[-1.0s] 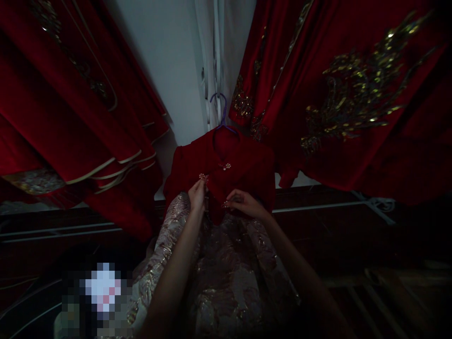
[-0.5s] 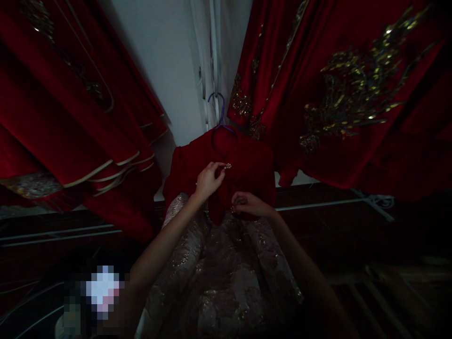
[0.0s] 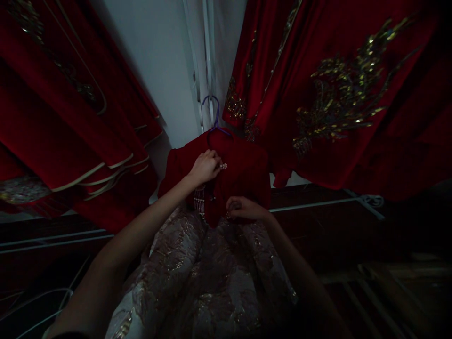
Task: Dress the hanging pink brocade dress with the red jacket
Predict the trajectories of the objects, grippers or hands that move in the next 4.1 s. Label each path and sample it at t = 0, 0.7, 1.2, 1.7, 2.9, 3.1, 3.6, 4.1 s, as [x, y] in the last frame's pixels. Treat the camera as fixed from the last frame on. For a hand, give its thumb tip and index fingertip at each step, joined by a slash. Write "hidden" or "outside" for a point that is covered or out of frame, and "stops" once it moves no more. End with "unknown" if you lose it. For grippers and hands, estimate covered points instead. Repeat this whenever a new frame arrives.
red short jacket: [218, 177] [216, 179] [215, 176] [212, 174] [211, 165] [209, 166] [173, 191] [180, 192]
pink brocade dress: [212, 270] [212, 270] [212, 270] [212, 270] [207, 258] [205, 257] [208, 258] [212, 256]
left hand: [222, 168]/[219, 165] [222, 170]/[222, 170] [213, 174]/[208, 174] [199, 175]/[203, 172] [179, 157]/[179, 153] [176, 156]/[178, 154] [174, 161]/[178, 157] [170, 183]/[169, 183]
right hand: [227, 214]/[227, 210] [224, 215]/[224, 212] [226, 174]/[224, 174] [214, 170]/[231, 157] [249, 141]/[253, 152] [254, 144]/[256, 156] [259, 149]/[256, 149] [267, 176]/[265, 177]

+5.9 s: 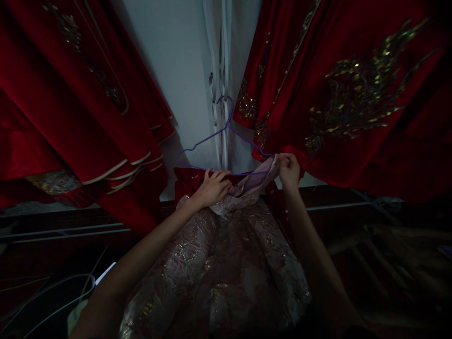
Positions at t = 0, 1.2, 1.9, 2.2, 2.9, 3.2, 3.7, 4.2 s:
red short jacket: [189, 182] [187, 192] [187, 192] [187, 192] [186, 189] [183, 174] [207, 177] [210, 171]
pink brocade dress: [225, 258] [229, 257] [228, 256] [225, 256] [225, 247] [224, 251] [225, 253] [224, 257]
left hand: [229, 187]/[230, 188] [170, 165]/[171, 166] [174, 159]/[175, 160] [195, 148]/[195, 149] [181, 149]/[182, 155] [174, 126]/[174, 135] [227, 162]/[223, 163] [212, 153]/[210, 153]
right hand: [282, 154]/[279, 156] [261, 142]/[257, 148] [262, 141]/[258, 147] [262, 142]/[259, 147] [261, 141]/[258, 148] [260, 142]/[257, 147] [253, 139]/[257, 150] unknown

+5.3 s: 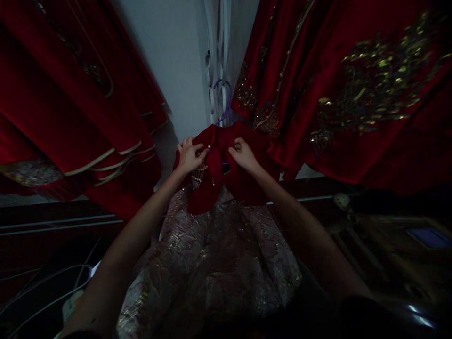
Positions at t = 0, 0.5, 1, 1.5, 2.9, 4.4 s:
left hand: [208, 150]/[205, 150] [229, 179]/[229, 177] [225, 168]/[220, 165] [219, 170]/[221, 165] [229, 161]/[227, 161] [231, 163]/[229, 165]
right hand: [233, 148]/[233, 144] [234, 163]/[233, 161] [235, 170]/[232, 164] [231, 166]/[233, 161] [234, 157]/[233, 155] [234, 162]/[235, 156]

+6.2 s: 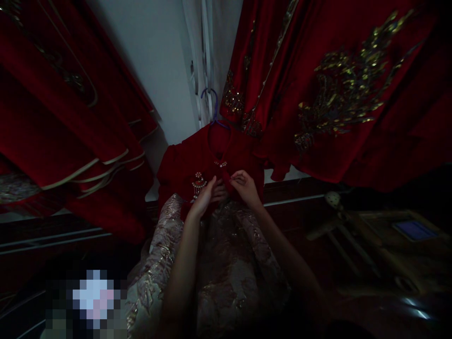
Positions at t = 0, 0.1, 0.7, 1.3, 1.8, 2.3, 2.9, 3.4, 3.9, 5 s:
left hand: [215, 177]/[225, 179] [216, 181]/[223, 184] [211, 192]/[210, 186] [207, 181]/[203, 174] [202, 179]/[200, 174] [203, 181]/[202, 176] [200, 181]/[199, 180] [212, 206]/[208, 195] [206, 198]/[203, 196] [209, 201]/[208, 200]
right hand: [230, 180]/[234, 177] [231, 178]/[234, 177] [213, 193]/[216, 185] [213, 177]/[215, 173] [208, 176]/[208, 174] [209, 176]/[207, 176] [220, 181]/[217, 181] [227, 194]/[225, 188] [227, 197]/[228, 194] [212, 196]/[213, 193]

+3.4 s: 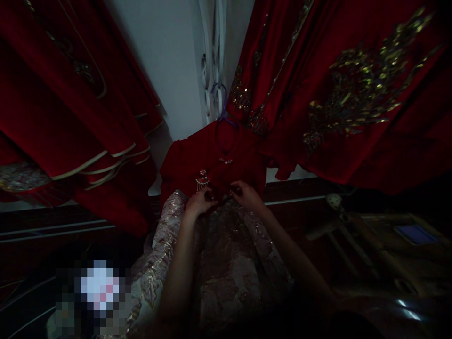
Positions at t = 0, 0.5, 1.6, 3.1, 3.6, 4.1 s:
left hand: [217, 202]/[213, 192] [211, 194]/[208, 192] [215, 197]/[214, 196] [214, 194]/[217, 194] [205, 191]/[206, 190] [219, 197]/[217, 196]
right hand: [233, 191]/[231, 185] [232, 194]/[233, 191] [217, 192]/[218, 190] [219, 189]/[218, 185] [232, 182]/[230, 182] [228, 190]/[225, 189]

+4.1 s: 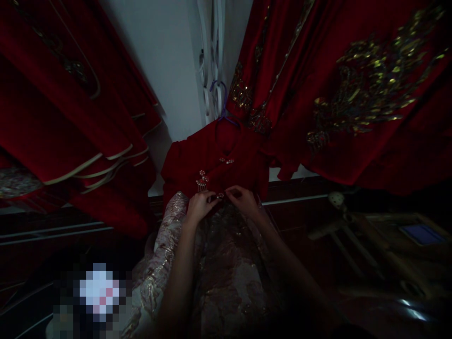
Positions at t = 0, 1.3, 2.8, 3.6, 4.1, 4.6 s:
left hand: [219, 199]/[218, 198] [222, 192]/[222, 193] [208, 180]/[209, 178] [221, 176]/[221, 172] [233, 165]/[231, 158] [235, 164]/[234, 164]
right hand: [229, 192]/[226, 191] [227, 195]/[229, 192] [240, 200]/[237, 197] [239, 208]/[237, 205] [245, 209]/[242, 206] [243, 207]/[238, 204]

